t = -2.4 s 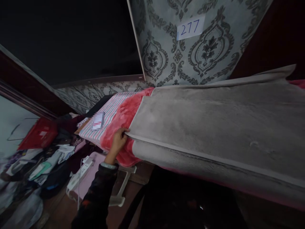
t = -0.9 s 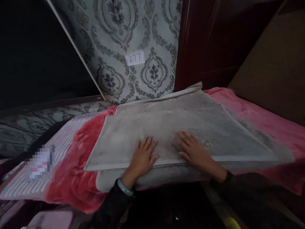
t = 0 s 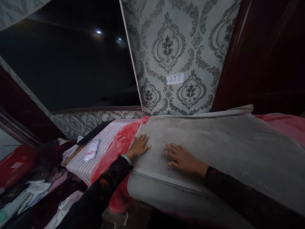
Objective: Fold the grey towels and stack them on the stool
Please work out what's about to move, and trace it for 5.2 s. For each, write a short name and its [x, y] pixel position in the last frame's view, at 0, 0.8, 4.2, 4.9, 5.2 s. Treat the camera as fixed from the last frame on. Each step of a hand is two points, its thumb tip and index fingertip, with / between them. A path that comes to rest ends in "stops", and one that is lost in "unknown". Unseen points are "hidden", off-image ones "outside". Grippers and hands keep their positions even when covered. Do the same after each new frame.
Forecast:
left hand: [150, 148]/[150, 138] [153, 131]/[150, 127] unknown
right hand: [169, 166]/[163, 154] [165, 166]/[160, 153] [287, 192]/[274, 172] [294, 205]/[273, 188] [277, 199]/[272, 180]

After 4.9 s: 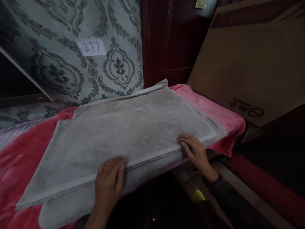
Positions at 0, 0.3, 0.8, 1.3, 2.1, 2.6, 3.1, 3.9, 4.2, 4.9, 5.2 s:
left hand: [123, 167]/[128, 158] [137, 162]/[139, 149] [137, 164]/[138, 153] [137, 162]/[139, 157] [121, 165]/[124, 158] [64, 195]/[53, 185] [77, 178]/[80, 174] [40, 198]/[51, 191] [77, 184]/[82, 180] [105, 176]/[107, 180] [116, 170]/[116, 157]
right hand: [181, 143]/[175, 137] [177, 143]/[175, 132] [187, 146]/[182, 138] [191, 144]/[184, 143] [204, 139]/[201, 130] unknown

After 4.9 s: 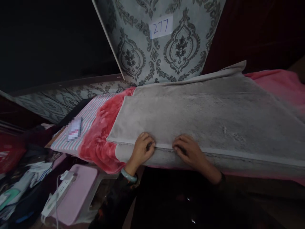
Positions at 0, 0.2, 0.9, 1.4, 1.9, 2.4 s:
left hand: [155, 142]/[155, 146] [163, 142]/[164, 132] [139, 132]/[135, 123] [151, 127]/[150, 116] [150, 131]/[150, 121] [159, 110]/[157, 103]
right hand: [176, 145]/[171, 146] [170, 145]/[167, 133] [194, 142]/[191, 130] [180, 135]/[176, 125] [182, 145]/[173, 134] [173, 116]/[172, 108]

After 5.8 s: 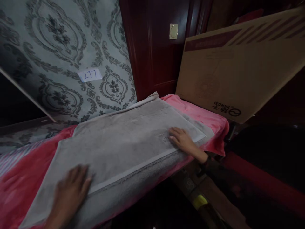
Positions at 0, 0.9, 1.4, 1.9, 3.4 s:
right hand: [170, 137]/[167, 132] [139, 166]/[134, 163] [130, 170]/[127, 168] [127, 176]/[125, 177] [133, 121]/[134, 118]

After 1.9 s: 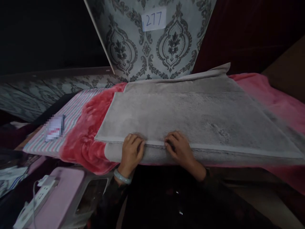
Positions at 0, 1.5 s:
left hand: [143, 141]/[146, 142] [224, 135]/[212, 129]
right hand: [166, 142]/[163, 141] [192, 90]/[194, 85]

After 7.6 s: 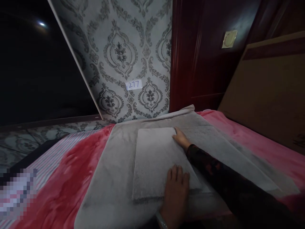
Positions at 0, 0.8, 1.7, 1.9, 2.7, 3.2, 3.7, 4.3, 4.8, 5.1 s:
grey towel: [183, 160] [184, 160] [176, 164] [175, 164] [156, 167] [162, 164] stops
left hand: [186, 185]/[187, 174] [190, 188]/[190, 175] [141, 187]/[141, 183] [141, 184]/[142, 184] [101, 183]/[102, 182] [140, 187]/[137, 168] [138, 185]/[136, 167] [155, 197]/[153, 175] [122, 183]/[120, 168] [122, 186]/[121, 171]
right hand: [173, 137]/[173, 128] [174, 136]/[170, 132] [148, 137]/[146, 133] [148, 137]/[148, 135] [133, 140]/[132, 135] [128, 154]/[124, 147] [151, 133]/[150, 129] [147, 150]/[144, 142] [126, 159]/[123, 148] [118, 158]/[115, 151]

